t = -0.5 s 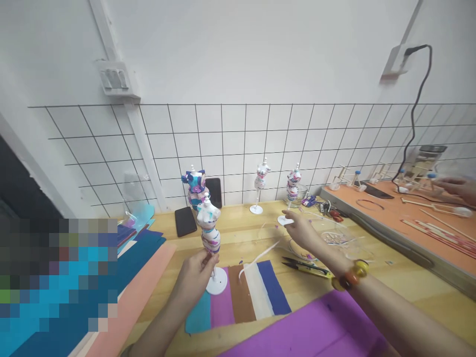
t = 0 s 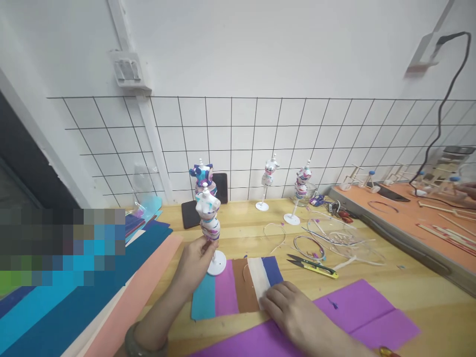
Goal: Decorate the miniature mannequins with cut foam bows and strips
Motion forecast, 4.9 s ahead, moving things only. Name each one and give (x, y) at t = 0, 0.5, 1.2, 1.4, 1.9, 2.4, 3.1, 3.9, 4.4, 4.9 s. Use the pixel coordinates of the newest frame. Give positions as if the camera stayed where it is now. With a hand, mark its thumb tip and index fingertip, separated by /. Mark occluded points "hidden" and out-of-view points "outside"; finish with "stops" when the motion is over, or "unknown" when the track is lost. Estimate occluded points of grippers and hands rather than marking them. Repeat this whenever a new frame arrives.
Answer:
five-color striped sheet: (239, 286) (255, 287) (277, 305) (276, 304) (269, 301) (263, 314) (269, 313) (271, 295) (272, 290) (269, 285)
left hand: (218, 241)/(219, 247) (213, 240)/(214, 245) (218, 256)/(212, 267) (244, 270)/(242, 262) (257, 276)/(266, 296) (260, 291)/(270, 298) (259, 317)/(265, 311) (244, 290)/(241, 282) (241, 289)/(242, 272) (241, 281)/(236, 254)
right hand: (265, 309)/(262, 310) (296, 281)/(276, 276) (309, 277)/(293, 262) (310, 288)/(294, 275) (305, 344)/(283, 331) (292, 273)/(273, 278) (288, 269)/(288, 279) (297, 266)/(297, 271) (298, 264)/(297, 267) (300, 259)/(298, 250)

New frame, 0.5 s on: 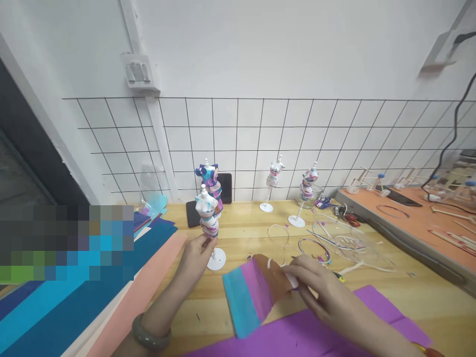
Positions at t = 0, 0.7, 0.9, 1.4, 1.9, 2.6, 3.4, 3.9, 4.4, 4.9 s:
five-color striped sheet: (259, 288) (281, 306) (280, 305) (273, 302) (267, 315) (272, 314) (275, 296) (276, 292) (273, 286) (268, 286)
left hand: (217, 239)/(218, 244) (222, 255)/(216, 265) (249, 270)/(247, 261) (262, 276)/(270, 296) (265, 290)/(274, 298) (263, 317)/(269, 311) (247, 289)/(245, 281) (245, 288)/(245, 272) (245, 281)/(240, 254) (241, 285)/(245, 260)
right hand: (301, 282)/(281, 277) (314, 279)/(298, 264) (316, 290)/(299, 277) (310, 346)/(288, 331) (297, 274)/(277, 279) (293, 271)/(292, 280) (302, 268)/(301, 274) (302, 266)/(301, 270) (305, 262)/(303, 252) (295, 271)/(289, 266)

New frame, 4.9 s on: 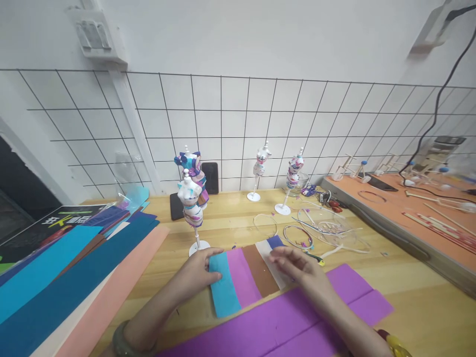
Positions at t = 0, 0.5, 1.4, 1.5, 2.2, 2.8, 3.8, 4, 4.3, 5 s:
five-color striped sheet: (251, 275) (249, 273) (250, 272) (250, 274) (250, 299) (269, 294) (256, 294) (250, 292) (249, 284) (245, 276)
yellow and black thread snips: (314, 258) (314, 258) (314, 258) (314, 258) (314, 258) (314, 258) (314, 258) (299, 249) (297, 252) (298, 260)
left hand: (222, 277)/(227, 252) (221, 280)/(232, 255) (218, 271)/(225, 282) (220, 267)/(230, 280) (217, 243)/(227, 237) (252, 284)/(253, 254) (249, 275)/(250, 256) (242, 272)/(239, 249) (241, 268)/(236, 244) (238, 264)/(232, 240)
right hand: (276, 260)/(271, 255) (277, 262)/(271, 251) (280, 259)/(275, 245) (280, 264)/(276, 240) (272, 279)/(272, 290) (271, 263)/(271, 275) (278, 261)/(274, 252) (298, 258)/(291, 260) (304, 261)/(294, 261) (280, 251)/(273, 265)

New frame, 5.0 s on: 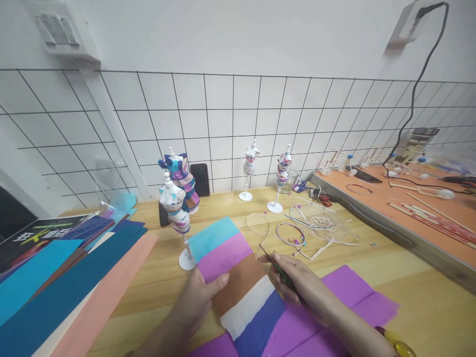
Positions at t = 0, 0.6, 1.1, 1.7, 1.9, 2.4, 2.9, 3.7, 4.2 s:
left hand: (229, 270)/(223, 244) (232, 272)/(224, 245) (233, 272)/(226, 253) (234, 273)/(227, 260) (234, 272)/(227, 261) (237, 276)/(223, 254) (238, 278)/(226, 263) stops
right hand: (271, 252)/(266, 268) (266, 259)/(276, 288) (267, 259)/(278, 290) (266, 260)/(275, 289) (266, 261)/(275, 289) (266, 262)/(275, 289) (265, 263)/(273, 290) stops

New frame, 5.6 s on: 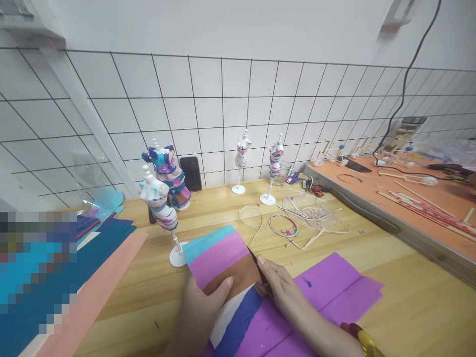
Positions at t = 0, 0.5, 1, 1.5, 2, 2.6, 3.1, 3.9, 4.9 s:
left hand: (227, 274)/(214, 261) (226, 272)/(211, 253) (210, 258)/(216, 255) (225, 269)/(219, 259) (224, 270)/(221, 258) (232, 277)/(225, 262) (233, 278)/(222, 259) (235, 280)/(222, 260) (237, 282)/(225, 259)

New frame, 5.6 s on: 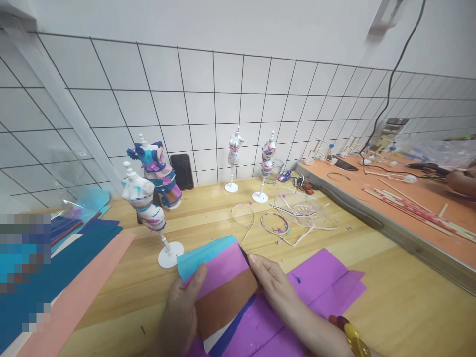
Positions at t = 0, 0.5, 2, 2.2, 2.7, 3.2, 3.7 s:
left hand: (209, 265)/(212, 262) (223, 277)/(217, 267) (227, 278)/(220, 264) (218, 270)/(221, 270) (219, 271)/(222, 262) stops
right hand: (249, 255)/(243, 277) (251, 253)/(231, 264) (252, 251)/(231, 257) stops

